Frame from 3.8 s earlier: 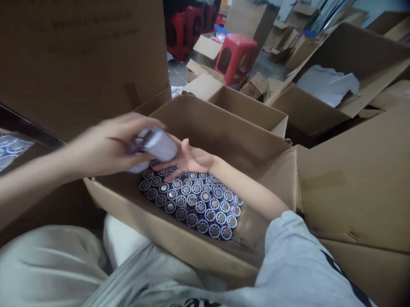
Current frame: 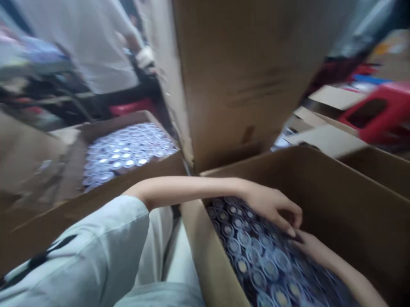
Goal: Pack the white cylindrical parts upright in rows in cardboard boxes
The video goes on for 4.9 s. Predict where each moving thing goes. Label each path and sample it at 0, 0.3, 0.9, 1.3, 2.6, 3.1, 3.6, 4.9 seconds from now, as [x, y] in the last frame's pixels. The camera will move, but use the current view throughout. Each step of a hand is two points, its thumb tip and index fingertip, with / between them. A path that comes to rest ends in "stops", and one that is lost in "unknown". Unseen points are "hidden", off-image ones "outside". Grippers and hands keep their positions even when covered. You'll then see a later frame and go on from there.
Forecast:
pair of white cylindrical parts: hidden [116, 156] [138, 164] [132, 176] hidden [271, 223] [255, 228] hidden
white cylindrical part: hidden [168, 155] [168, 155] [168, 155] [164, 159] hidden hidden [251, 214]
left hand: [290, 234]/[290, 229] [126, 144]/[127, 147] [127, 173]/[126, 161] [118, 173]/[125, 165] [164, 164]/[164, 153] unknown
right hand: [286, 235]/[278, 231] [181, 179]/[179, 178] [145, 171]/[134, 163] [140, 181]/[129, 175] unknown

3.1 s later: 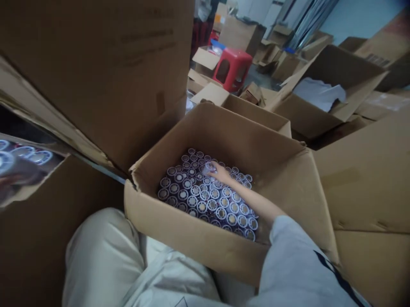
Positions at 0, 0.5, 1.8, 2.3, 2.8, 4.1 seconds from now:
pair of white cylindrical parts: [209, 171] [201, 180] hidden hidden hidden hidden
right hand: [208, 174]/[210, 162] [200, 186]/[200, 175] [214, 179]/[212, 183] [201, 154]/[199, 152] outside [24, 202]/[19, 194]

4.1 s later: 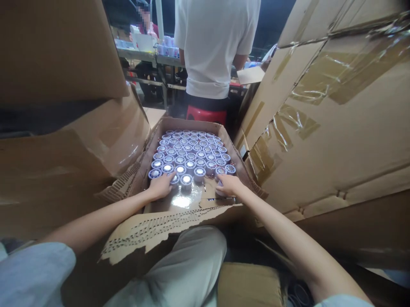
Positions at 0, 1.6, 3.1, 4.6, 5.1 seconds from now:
pair of white cylindrical parts: [172, 181] [88, 192] outside outside hidden
white cylindrical part: [154, 175] [154, 171] outside hidden hidden
left hand: [174, 185]/[175, 172] [90, 187]/[76, 161] unknown
right hand: [217, 186]/[218, 180] [148, 194]/[146, 171] outside unknown

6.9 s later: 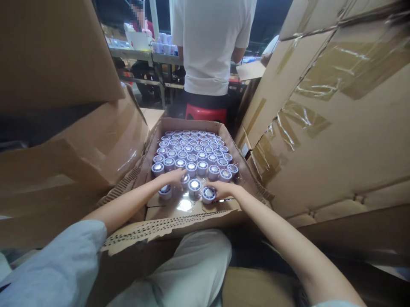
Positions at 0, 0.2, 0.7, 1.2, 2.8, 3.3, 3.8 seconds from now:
pair of white cylindrical parts: [209, 194] [209, 198] [208, 197] [208, 197] [279, 174] outside outside
white cylindrical part: hidden hidden [179, 169] [179, 168] [181, 160] [256, 232] outside
white cylindrical part: [184, 181] [183, 186] [182, 190] stops
left hand: [181, 192]/[187, 174] [180, 197]/[189, 181] [175, 198]/[176, 174] [179, 180]/[177, 161] [182, 165]/[181, 149] unknown
right hand: [216, 201]/[203, 189] [220, 195]/[208, 192] [207, 180]/[210, 169] [207, 186]/[199, 172] [277, 171]/[278, 138] outside outside

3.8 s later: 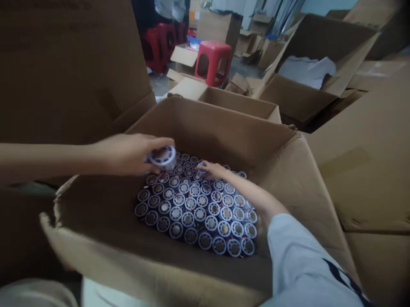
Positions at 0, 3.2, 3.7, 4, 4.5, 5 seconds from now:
left hand: [153, 160]/[155, 145] outside outside unknown
right hand: [205, 175]/[196, 168] outside outside outside outside outside

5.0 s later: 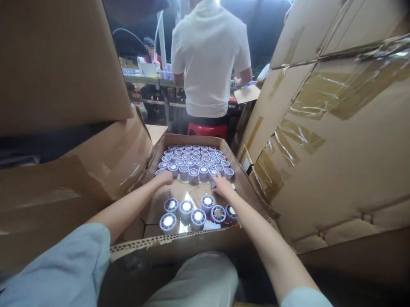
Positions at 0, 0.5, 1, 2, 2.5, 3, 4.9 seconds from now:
white cylindrical part: hidden [194, 173] [188, 189] [176, 191] [176, 191] [176, 191] hidden
white cylindrical part: hidden hidden hidden [166, 175] [164, 186] [163, 196] hidden
left hand: [173, 186]/[170, 182] [194, 182]/[198, 170] [193, 193]/[187, 186] [173, 174]/[166, 169] unknown
right hand: [214, 191]/[211, 179] [217, 183]/[215, 187] [198, 182]/[198, 168] [201, 183]/[199, 175] [203, 186]/[195, 175] [195, 177]/[197, 169] unknown

